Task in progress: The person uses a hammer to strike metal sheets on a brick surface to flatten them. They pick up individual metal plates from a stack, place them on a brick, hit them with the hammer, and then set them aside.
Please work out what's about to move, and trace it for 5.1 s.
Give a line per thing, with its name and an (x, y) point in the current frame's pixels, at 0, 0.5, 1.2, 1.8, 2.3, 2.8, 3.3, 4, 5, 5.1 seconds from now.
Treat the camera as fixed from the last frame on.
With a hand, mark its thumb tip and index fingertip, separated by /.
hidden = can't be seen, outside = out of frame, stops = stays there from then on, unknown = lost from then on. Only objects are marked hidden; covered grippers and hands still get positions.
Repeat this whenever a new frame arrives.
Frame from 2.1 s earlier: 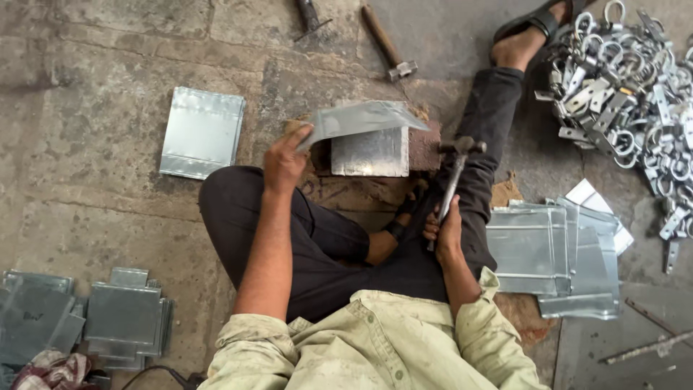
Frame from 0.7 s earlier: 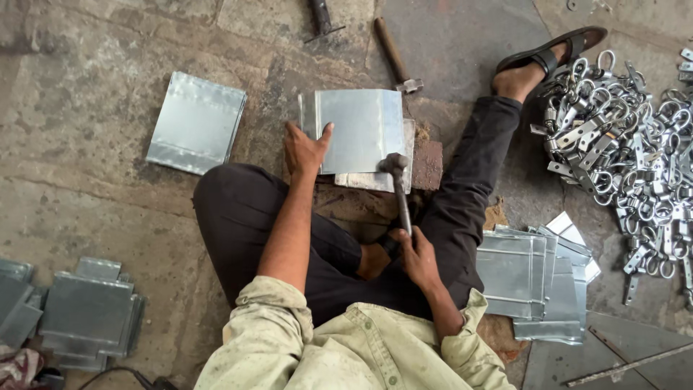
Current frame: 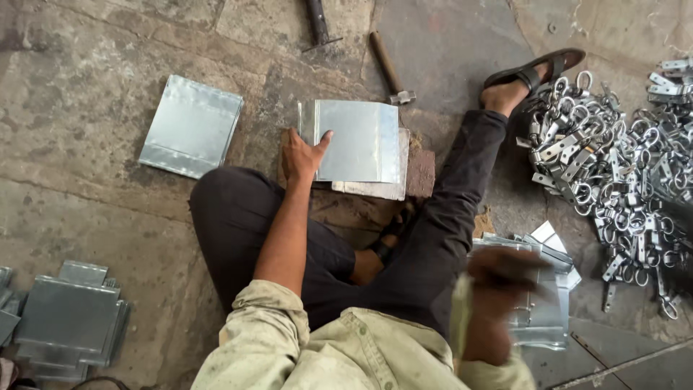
ball-peen hammer with metal handle: (520, 276) (418, 201) (499, 183) (465, 171) (395, 189) (539, 227) (631, 236) (589, 206) (441, 113) (465, 115)
galvanized metal sheet: (350, 141) (350, 141) (352, 144) (349, 147) (352, 150) stops
right hand: (500, 247)/(483, 257) (419, 237)/(409, 250) (485, 246)/(461, 254) (449, 225)/(440, 234) (415, 222)/(413, 226) (480, 221)/(466, 209) (554, 247)/(524, 228) (500, 209)/(488, 195) (438, 164)/(428, 178) (448, 167)/(435, 181)

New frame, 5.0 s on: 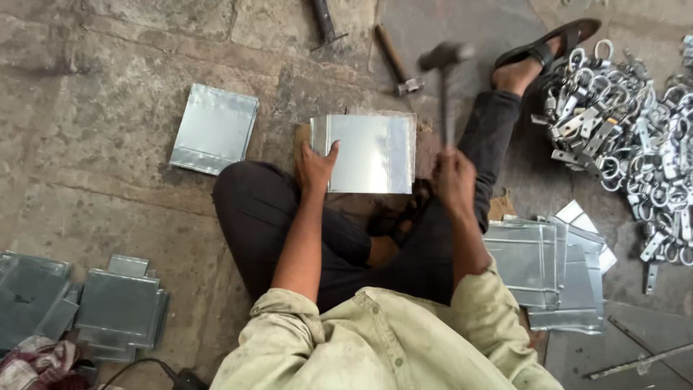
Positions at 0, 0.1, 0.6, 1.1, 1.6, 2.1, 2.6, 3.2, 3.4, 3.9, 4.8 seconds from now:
ball-peen hammer with metal handle: (446, 103) (470, 102) (485, 125) (499, 132) (453, 123) (486, 150) (458, 157) (401, 180) (440, 167) (462, 188) (462, 186)
galvanized metal sheet: (362, 154) (363, 153) (364, 155) (361, 149) (361, 150) (353, 140) (352, 139) (348, 138) (350, 135) (372, 155) (362, 145)
left hand: (339, 146)/(304, 143) (340, 143)/(304, 140) (340, 144)/(304, 143) (337, 141)/(300, 140) (337, 141)/(302, 142) (329, 132)/(297, 134) (328, 132)/(296, 134) (326, 132)/(296, 139) (332, 133)/(296, 132) (342, 150)/(314, 116) (357, 173)/(345, 176)
right hand: (447, 153)/(438, 169) (457, 155)/(446, 171) (460, 177)/(448, 185) (466, 182)/(452, 195) (436, 169)/(432, 182) (452, 187)/(436, 196) (434, 199)/(432, 201) (425, 209)/(421, 214) (444, 208)/(433, 222) (455, 213)/(448, 228) (448, 211)/(447, 225)

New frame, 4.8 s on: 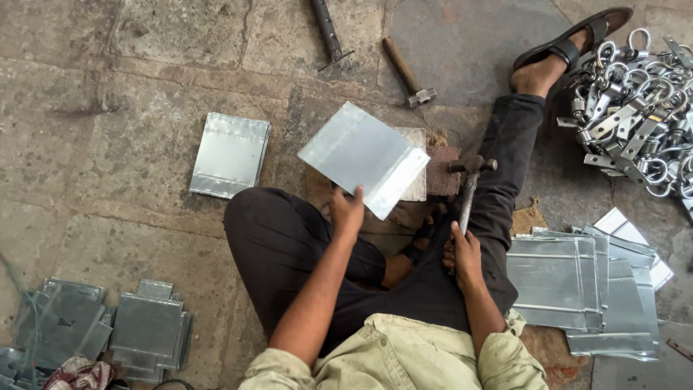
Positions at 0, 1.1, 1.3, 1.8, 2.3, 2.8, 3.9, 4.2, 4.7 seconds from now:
ball-peen hammer with metal handle: (469, 197) (439, 194) (418, 197) (664, 260) (621, 74) (490, 117) (419, 180) (615, 114) (467, 145)
galvanized metal sheet: (364, 159) (379, 171) (376, 168) (375, 168) (372, 163) stops
left hand: (360, 188)/(349, 191) (354, 161)/(323, 149) (351, 161)/(319, 153) (351, 159)/(316, 155) (346, 157)/(314, 150) (343, 153)/(310, 147) (349, 155)/(309, 150) stops
right hand: (455, 223)/(455, 238) (440, 228)/(435, 238) (428, 229)/(431, 243) (550, 223)/(525, 195) (562, 180)/(524, 180) (490, 188)/(479, 204) (438, 211)/(434, 217) (540, 208)/(515, 206) (465, 209)/(465, 210)

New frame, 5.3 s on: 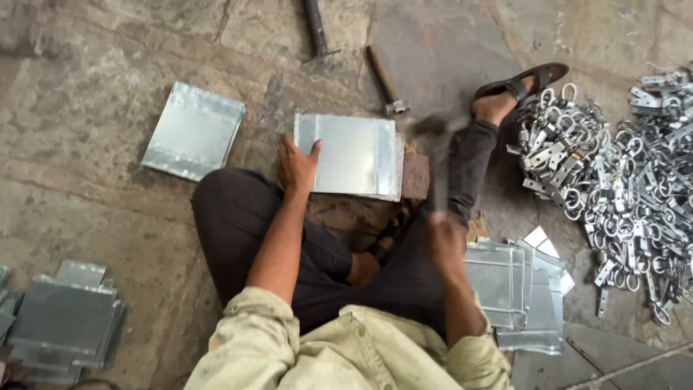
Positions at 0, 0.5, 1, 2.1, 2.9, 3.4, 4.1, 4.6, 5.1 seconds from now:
ball-peen hammer with metal handle: (439, 168) (395, 194) (557, 247) (564, 191) (443, 193) (503, 179) (396, 149) (416, 187) (427, 195)
galvanized metal sheet: (345, 155) (345, 148) (347, 143) (343, 139) (340, 144) (347, 154) (342, 157) (323, 125) (249, 62)
left hand: (320, 136)/(284, 128) (319, 137)/(288, 135) (326, 137)/(286, 129) (320, 132)/(284, 128) (317, 136)/(280, 131) (319, 144)/(281, 134) (318, 144)/(281, 131) (289, 136)/(275, 140) (212, 111)/(210, 108)
right hand: (438, 213)/(432, 226) (414, 223)/(412, 229) (481, 244)/(462, 233) (506, 250)/(480, 245) (433, 229)/(423, 235) (455, 210)/(444, 211) (409, 179)/(409, 186) (411, 220)/(418, 234) (414, 226)/(421, 240)

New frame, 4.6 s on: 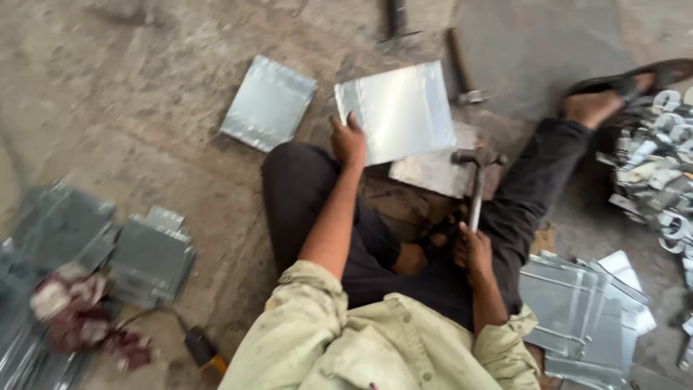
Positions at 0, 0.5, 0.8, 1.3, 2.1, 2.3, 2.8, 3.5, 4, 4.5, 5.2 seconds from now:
ball-peen hammer with metal handle: (478, 193) (487, 205) (475, 203) (437, 194) (464, 182) (469, 186) (463, 182) (494, 198) (486, 192) stops
galvanized metal sheet: (395, 113) (342, 40) (244, 99) (228, 150) (244, 114) (242, 117) (261, 100) (311, 117) stops
left hand: (355, 119)/(340, 121) (289, 83)/(288, 81) (250, 95)/(252, 99) (272, 79)/(267, 86) (216, 151)/(209, 158) (210, 149)/(200, 156) (241, 129)/(228, 132) (261, 117)/(250, 115) (399, 206)/(393, 199) (379, 175)/(375, 171) (374, 170)/(370, 167)
right hand: (463, 225)/(467, 241) (464, 233)/(468, 248) (454, 213)/(458, 228) (463, 182)/(461, 193) (449, 227)/(456, 243) (448, 233)/(456, 248) (450, 229)/(456, 244) (476, 227)/(473, 233) (510, 326)/(534, 358) (507, 320)/(498, 329) (521, 310)/(528, 318)

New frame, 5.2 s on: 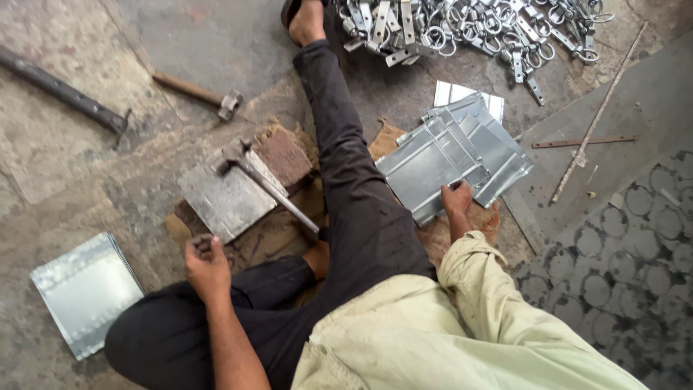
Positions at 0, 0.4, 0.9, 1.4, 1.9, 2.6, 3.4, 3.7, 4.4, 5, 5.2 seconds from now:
ball-peen hammer with metal handle: (267, 188) (267, 188) (267, 188) (267, 188) (267, 188) (267, 188) (267, 188) (267, 188) (267, 188) (295, 180) (290, 176)
ridged galvanized metal sheet: (422, 178) (420, 179) (416, 178) (394, 164) (372, 147) stops
ridged galvanized metal sheet: hidden hidden (444, 163) (444, 163) (425, 175) (402, 178) (379, 149) (403, 145) (224, 226) (216, 215) (192, 216)
left hand: (215, 239)/(210, 239) (215, 240)/(210, 240) (216, 238)/(210, 237) (217, 239)/(212, 238) (215, 241)/(209, 240) (216, 234)/(211, 233) (217, 227)/(212, 226) (221, 228)/(216, 228) (167, 237)/(202, 215) (176, 224)/(176, 223) (164, 223)/(149, 220)
right hand: (441, 183)/(452, 181) (430, 179)/(452, 164) (422, 179)/(432, 171) (383, 155)/(387, 153) (437, 176)/(458, 164) (412, 183)/(418, 184) (386, 159)/(391, 147) (409, 151)/(420, 139) (295, 211)/(264, 208) (319, 184)/(314, 197) (316, 194)/(320, 204)

